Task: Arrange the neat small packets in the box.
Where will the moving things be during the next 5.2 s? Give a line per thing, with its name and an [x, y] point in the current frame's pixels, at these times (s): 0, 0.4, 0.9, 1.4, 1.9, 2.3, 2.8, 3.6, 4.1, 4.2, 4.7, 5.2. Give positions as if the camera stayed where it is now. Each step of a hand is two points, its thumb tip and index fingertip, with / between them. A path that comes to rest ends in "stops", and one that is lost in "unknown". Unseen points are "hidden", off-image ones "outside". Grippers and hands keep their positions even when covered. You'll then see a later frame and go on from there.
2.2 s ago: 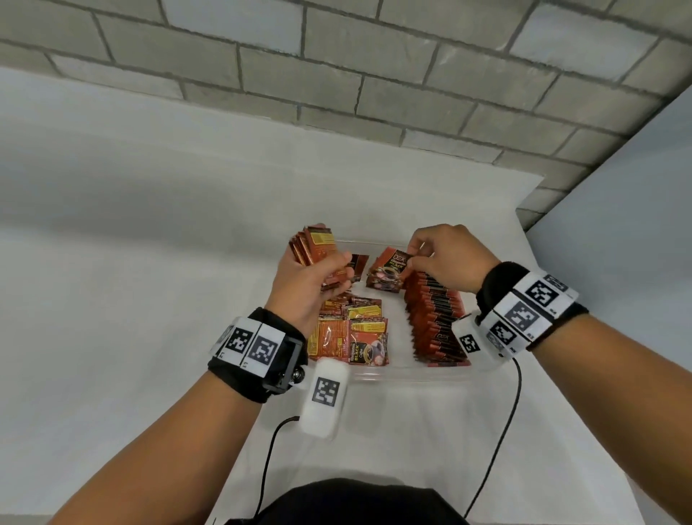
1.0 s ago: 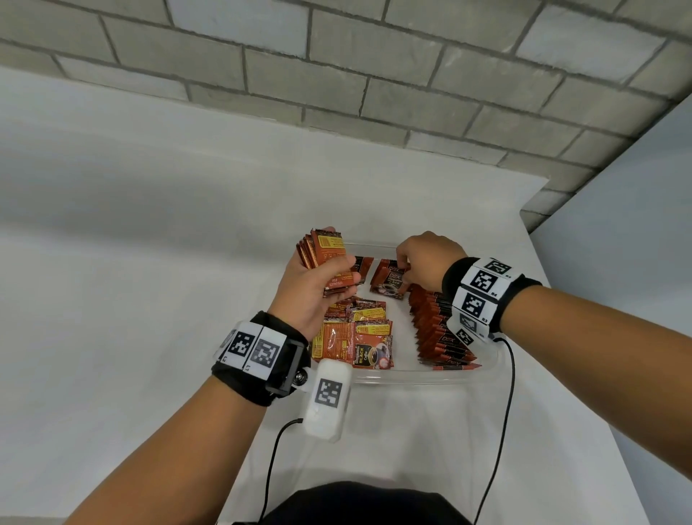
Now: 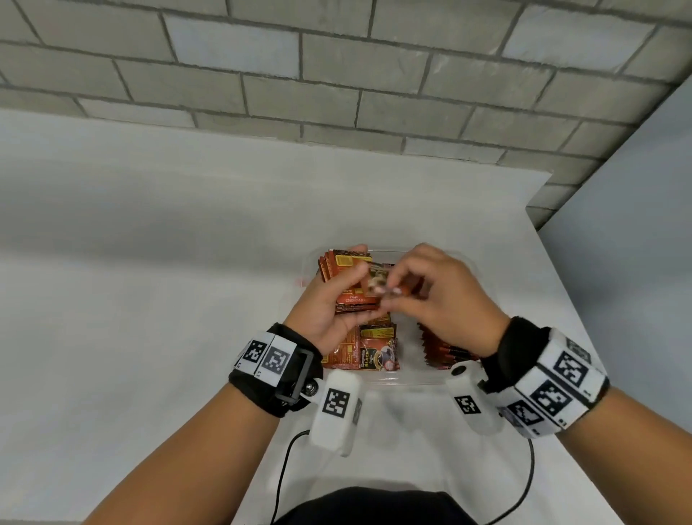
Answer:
stack of orange coffee packets: [346, 278] [345, 276] [332, 272] [330, 272] [330, 273] [331, 273] [340, 277] [337, 273] [319, 281] stops
orange and black coffee packet: [377, 281] [383, 295] [399, 281] [391, 283] [392, 283] [392, 284] hidden hidden hidden hidden hidden hidden
orange and black coffee packet: hidden hidden hidden hidden hidden hidden [365, 289] [374, 293] [395, 275] [398, 278] [392, 284] [392, 284]
left hand: [372, 265]/[379, 259] [378, 298]/[378, 250] [353, 266]/[349, 256] [348, 264]/[345, 254] [349, 265]/[346, 254] [348, 263]/[346, 257] [370, 279]/[372, 249] [373, 295]/[370, 247] [347, 274]/[337, 248] [344, 275]/[337, 248] stops
right hand: [379, 304]/[386, 292] [390, 281]/[381, 251] [414, 279]/[413, 272] [406, 278]/[403, 277] [413, 273]/[411, 276] [405, 269]/[409, 264] [381, 273]/[378, 252] [400, 281]/[398, 270] [411, 271]/[411, 263] [415, 274]/[416, 266] [408, 288]/[413, 283] [406, 282]/[412, 279]

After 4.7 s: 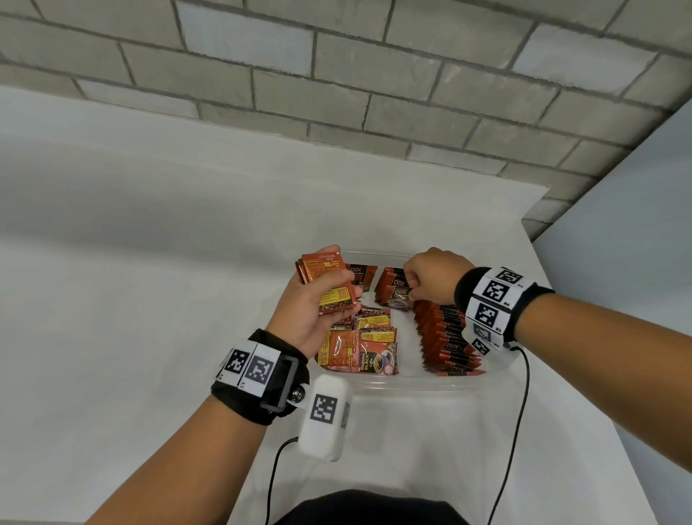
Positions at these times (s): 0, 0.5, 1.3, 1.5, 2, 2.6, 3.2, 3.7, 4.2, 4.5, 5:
stack of orange coffee packets: [328, 280] [328, 281] [342, 287] [350, 285] [357, 290] [349, 282] [330, 277] [330, 278] [332, 279] [332, 280] [314, 279]
orange and black coffee packet: hidden hidden hidden [377, 288] [400, 279] [389, 281] [405, 277] [393, 290] stops
left hand: [352, 274]/[345, 249] [351, 275]/[345, 247] [351, 275]/[358, 251] [383, 286]/[384, 257] [366, 257]/[377, 254] [387, 284]/[379, 246] [351, 266]/[343, 241] [351, 265]/[345, 241] [348, 265]/[347, 243] [337, 260]/[344, 245] [320, 261]/[325, 240]
right hand: [410, 292]/[415, 289] [408, 287]/[414, 284] [407, 248]/[410, 248] [394, 291]/[385, 260] [409, 281]/[417, 275] [402, 282]/[390, 256] [414, 261]/[408, 255] [407, 286]/[400, 282] [405, 287]/[402, 282] [403, 285]/[406, 270] [371, 318]/[386, 323]

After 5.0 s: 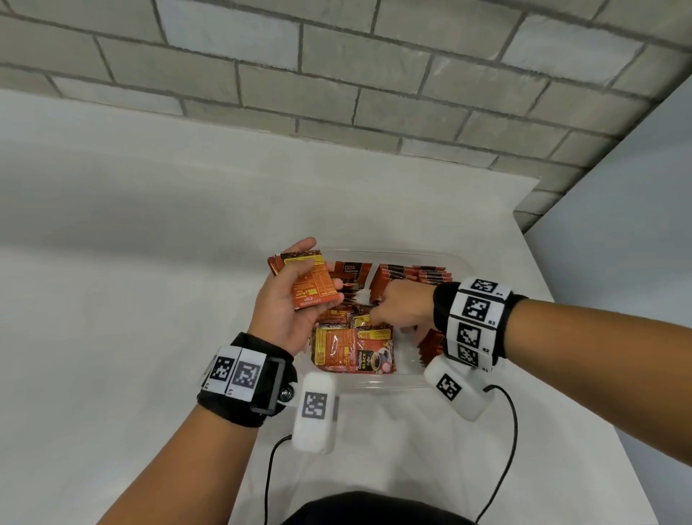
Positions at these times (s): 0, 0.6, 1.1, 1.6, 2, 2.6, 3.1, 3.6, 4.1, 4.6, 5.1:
right hand: [367, 316]/[382, 321] [367, 330]/[364, 329] [366, 333]/[362, 329] [368, 338]/[362, 331] [361, 329]/[355, 325] [368, 319]/[355, 323] [366, 335]/[353, 314] [362, 339]/[350, 332] [361, 338]/[347, 311] [365, 324]/[353, 328] [365, 332]/[356, 323]

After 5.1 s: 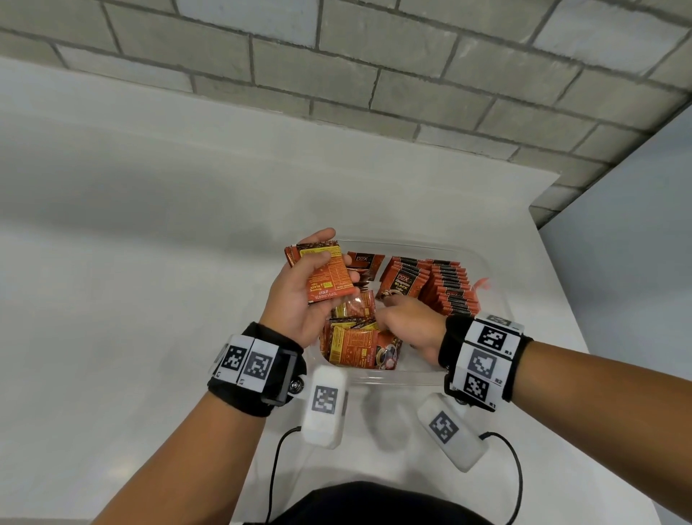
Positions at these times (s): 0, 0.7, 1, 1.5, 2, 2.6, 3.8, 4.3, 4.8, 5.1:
stack of orange coffee packets: [323, 271] [324, 271] [338, 276] [371, 307] [363, 287] [338, 264] [332, 274] [330, 273] [344, 277] [356, 274]
orange and black coffee packet: hidden hidden hidden [416, 307] [406, 296] [422, 291] [400, 283] [400, 284] [404, 285] hidden
left hand: [332, 255]/[337, 232] [331, 253]/[336, 233] [337, 263]/[357, 241] [403, 285]/[412, 281] [402, 298]/[401, 254] [362, 255]/[357, 230] [351, 257]/[348, 234] [347, 254]/[347, 235] [341, 260]/[354, 241] [389, 273]/[392, 252]
right hand: [375, 326]/[367, 316] [377, 341]/[358, 328] [386, 289]/[381, 281] [413, 300]/[418, 276] [426, 287]/[431, 251] [433, 267]/[423, 268] [427, 279]/[419, 280] [418, 280]/[416, 274] [404, 273]/[413, 266] [393, 279]/[389, 251]

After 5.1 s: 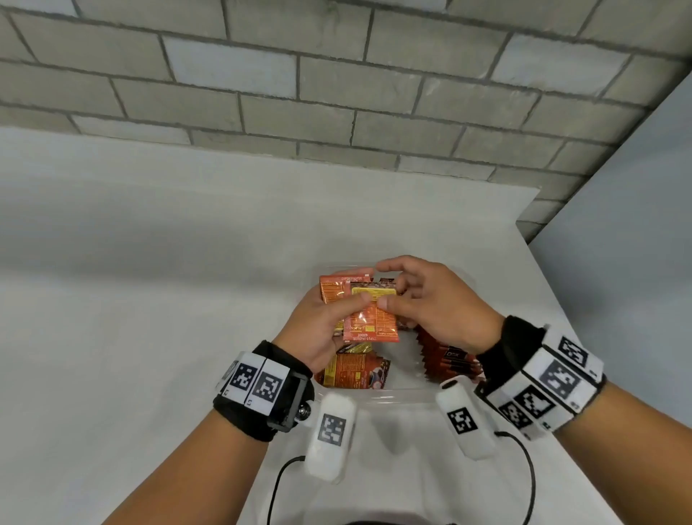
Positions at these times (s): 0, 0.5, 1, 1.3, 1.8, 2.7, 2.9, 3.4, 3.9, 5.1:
stack of orange coffee packets: [339, 297] [332, 291] [326, 289] [326, 291] [326, 292] [349, 299] [347, 305] [342, 293] [338, 291] [326, 293]
orange and black coffee packet: [371, 314] [364, 295] [398, 306] [392, 310] [394, 311] [399, 311] [400, 312] hidden hidden hidden
orange and black coffee packet: hidden hidden hidden hidden hidden [378, 317] [393, 270] [378, 301] [375, 291] [395, 316]
left hand: [369, 294]/[373, 274] [364, 298]/[362, 264] [347, 280]/[344, 264] [346, 280]/[345, 265] [345, 281]/[344, 264] [384, 300]/[382, 290] [363, 271]/[376, 279] [382, 298]/[381, 276] [374, 302]/[373, 277] [343, 279]/[348, 268]
right hand: [375, 299]/[370, 273] [380, 294]/[375, 272] [413, 298]/[411, 291] [407, 312]/[405, 306] [411, 308]/[412, 307] [383, 306]/[377, 286] [404, 280]/[416, 279] [386, 290]/[392, 262] [385, 290]/[382, 271] [414, 310]/[412, 309]

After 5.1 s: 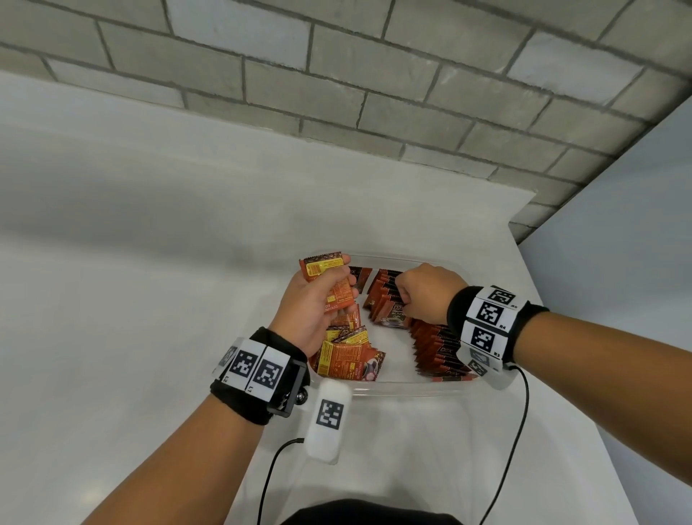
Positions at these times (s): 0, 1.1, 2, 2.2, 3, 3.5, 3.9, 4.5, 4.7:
orange and black coffee packet: hidden hidden [417, 287] [424, 297] [398, 309] [392, 309] stops
left hand: [348, 267]/[353, 257] [347, 275]/[347, 266] [408, 293]/[408, 271] [417, 288]/[417, 280] [392, 263]/[405, 281] [390, 264]/[405, 279] [386, 262]/[405, 280] [388, 265]/[404, 281] [389, 266]/[401, 284]
right hand: [411, 303]/[409, 302] [397, 300]/[406, 292] [435, 287]/[434, 257] [433, 282]/[426, 272] [413, 309]/[412, 309] [402, 324]/[407, 326] [401, 333]/[409, 339] stops

